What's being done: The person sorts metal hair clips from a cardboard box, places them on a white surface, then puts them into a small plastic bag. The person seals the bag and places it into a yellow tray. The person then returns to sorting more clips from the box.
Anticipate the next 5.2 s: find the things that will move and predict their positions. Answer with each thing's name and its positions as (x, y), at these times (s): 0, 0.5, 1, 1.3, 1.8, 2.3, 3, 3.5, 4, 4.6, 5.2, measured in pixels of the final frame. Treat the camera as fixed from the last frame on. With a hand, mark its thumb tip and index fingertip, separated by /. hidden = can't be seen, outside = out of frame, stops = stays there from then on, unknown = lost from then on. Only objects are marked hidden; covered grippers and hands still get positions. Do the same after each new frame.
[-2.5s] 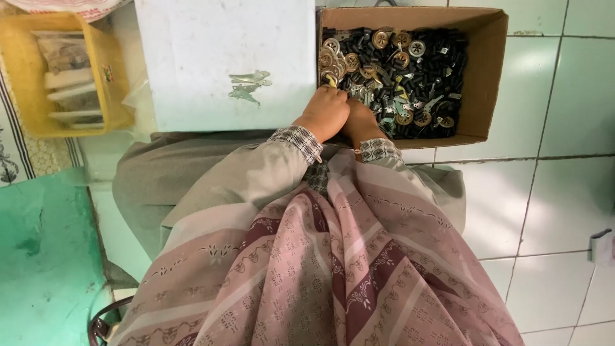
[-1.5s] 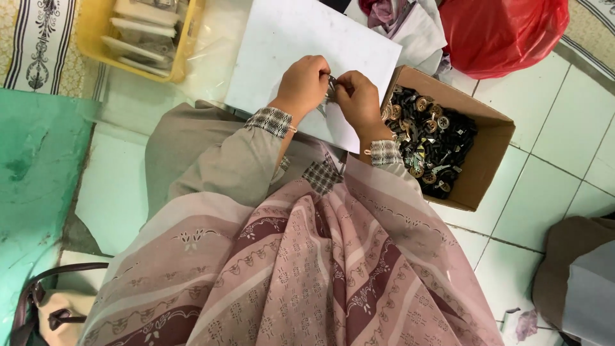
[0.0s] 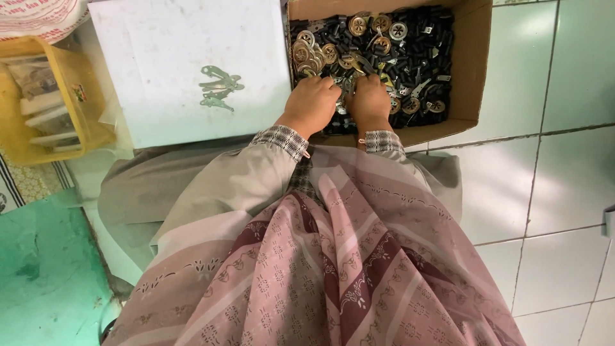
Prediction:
flat silver metal clip: hidden (349, 89) (277, 87) (226, 78) (220, 75) (215, 74) stops
flat silver metal clip: hidden hidden hidden hidden hidden hidden hidden (345, 107) (230, 102) (220, 97) (213, 100)
left hand: (336, 96)/(330, 98) (335, 101)/(335, 95) (277, 94)/(275, 81) (214, 83)/(212, 78) (209, 84)/(210, 80) (343, 106)/(343, 105) (336, 101)/(332, 102) (338, 115)/(342, 101) (224, 106)/(224, 98) (210, 100)/(211, 98) (344, 108)/(347, 106)
right hand: (348, 97)/(359, 86) (358, 88)/(362, 92) (291, 80)/(296, 74) (238, 68)/(235, 61) (235, 77)/(230, 66) (365, 89)/(360, 83) (363, 102)/(367, 101) (356, 110)/(353, 99) (243, 101)/(239, 95) (232, 97)/(232, 89) (370, 104)/(369, 99)

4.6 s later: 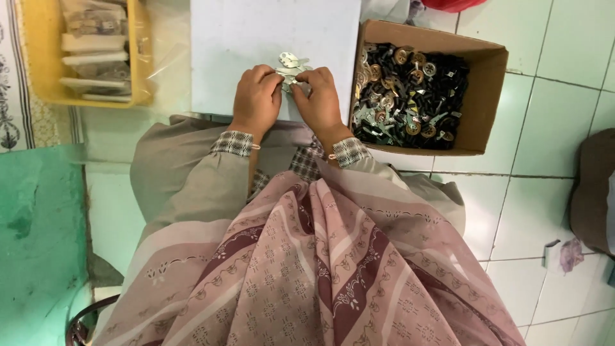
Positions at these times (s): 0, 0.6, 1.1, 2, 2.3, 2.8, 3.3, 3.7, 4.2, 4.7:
flat silver metal clip: hidden hidden hidden (387, 94) (322, 56) (297, 57) stops
left hand: (278, 82)/(281, 81) (385, 117)/(387, 117) (366, 123)/(368, 124) (382, 94)/(387, 93) (308, 54)/(312, 52) (276, 58)/(283, 62) (334, 77)/(341, 78) (388, 104)/(388, 103) (375, 106)/(370, 106) (373, 109)/(370, 107)
right hand: (296, 85)/(299, 78) (398, 121)/(397, 116) (379, 128)/(381, 124) (390, 99)/(389, 97) (336, 60)/(333, 61) (305, 53)/(303, 49) (376, 80)/(375, 73) (396, 103)/(393, 96) (363, 108)/(364, 103) (362, 109)/(365, 104)

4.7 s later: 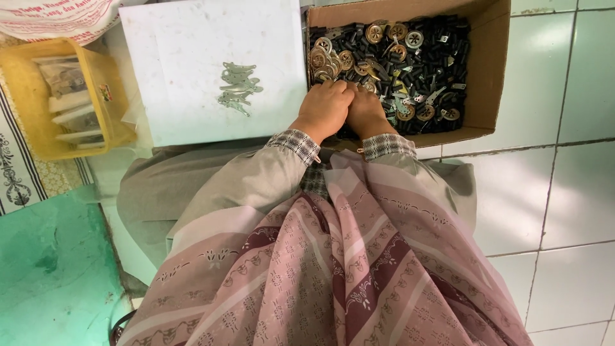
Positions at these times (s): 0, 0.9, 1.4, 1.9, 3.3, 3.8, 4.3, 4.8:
flat silver metal clip: hidden (297, 72) (239, 59) (242, 58) (233, 57) stops
left hand: (349, 102)/(346, 100) (287, 73)/(288, 69) (221, 61)/(224, 58) (225, 62)/(225, 54) (342, 105)/(347, 108) (346, 104)/(350, 107) (358, 104)/(366, 92) (356, 98)/(361, 95)
right hand: (345, 101)/(350, 93) (307, 69)/(303, 67) (249, 59)/(244, 54) (255, 64)/(248, 49) (373, 101)/(372, 95) (373, 102)/(371, 100) (364, 102)/(367, 95) (369, 106)/(372, 92)

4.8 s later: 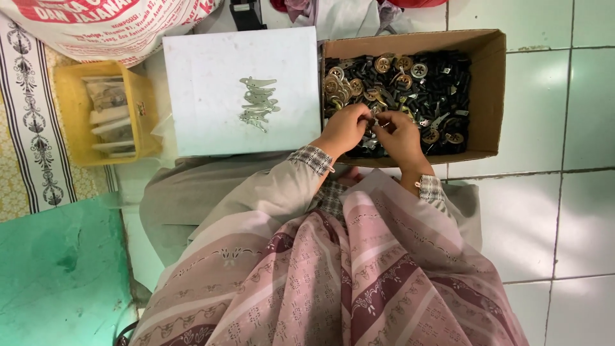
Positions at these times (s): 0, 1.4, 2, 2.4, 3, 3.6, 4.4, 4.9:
flat silver metal clip: (374, 119) (253, 104) (247, 98) (250, 104) hidden hidden hidden hidden
left hand: (365, 120)/(370, 117) (242, 107)/(245, 100) (230, 93)/(235, 100) (231, 105)/(240, 111) (195, 142)/(191, 148) (180, 133)/(183, 125) (135, 119)/(149, 112) (142, 154)/(156, 139)
right hand: (377, 127)/(380, 115) (266, 102)/(258, 98) (260, 84)/(251, 86) (265, 104)/(258, 103) (250, 143)/(243, 144) (196, 146)/(191, 144) (180, 125)/(177, 120) (207, 139)/(204, 121)

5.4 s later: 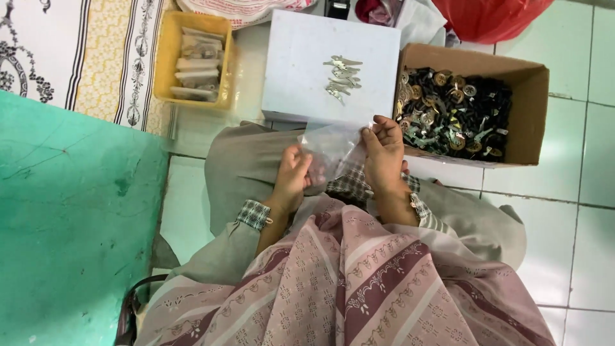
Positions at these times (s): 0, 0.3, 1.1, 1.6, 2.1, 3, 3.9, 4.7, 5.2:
small clear plastic bag: (333, 150) (366, 161) (382, 165) (383, 184) (368, 176) (360, 171) (362, 172) (354, 154) (352, 148)
left hand: (309, 154)/(307, 149) (338, 173)/(332, 155) (365, 158)/(360, 142) (359, 161)/(380, 145) (352, 163)/(362, 145) (349, 153)/(347, 136) (370, 174)/(362, 160) (343, 160)/(349, 152) (336, 163)/(349, 153)
right hand: (365, 130)/(376, 119) (385, 149)/(395, 137) (392, 174)/(399, 166) (398, 171)/(404, 157) (383, 171)/(381, 165) (378, 165)/(388, 164) (369, 169)/(372, 170) (359, 184)/(357, 182) (351, 171)/(355, 160)

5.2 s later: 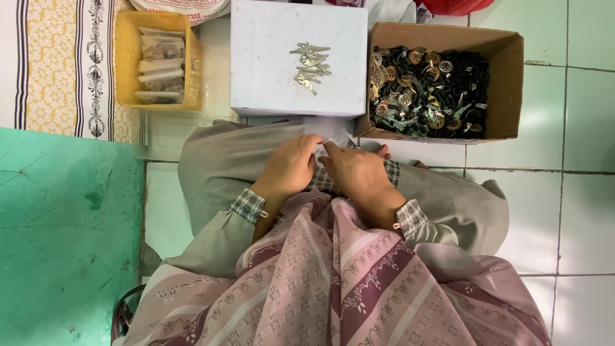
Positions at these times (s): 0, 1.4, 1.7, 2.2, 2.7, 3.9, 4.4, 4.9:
small clear plastic bag: (325, 136) (275, 130) (277, 133) (300, 133) (295, 133) (278, 116) (288, 122) (296, 127)
left hand: (310, 153)/(322, 141) (258, 142)/(269, 123) (260, 145)/(271, 127) (281, 144)/(292, 127) (286, 133)/(298, 117) (259, 118)/(275, 100) (267, 130)/(283, 112) (272, 133)/(294, 121)
right hand: (326, 160)/(330, 148) (310, 91)/(316, 83) (313, 93)/(317, 88) (323, 87)/(319, 74) (300, 134)/(297, 132) (322, 74)/(324, 63) (324, 72)/(328, 67) (322, 72)/(324, 71)

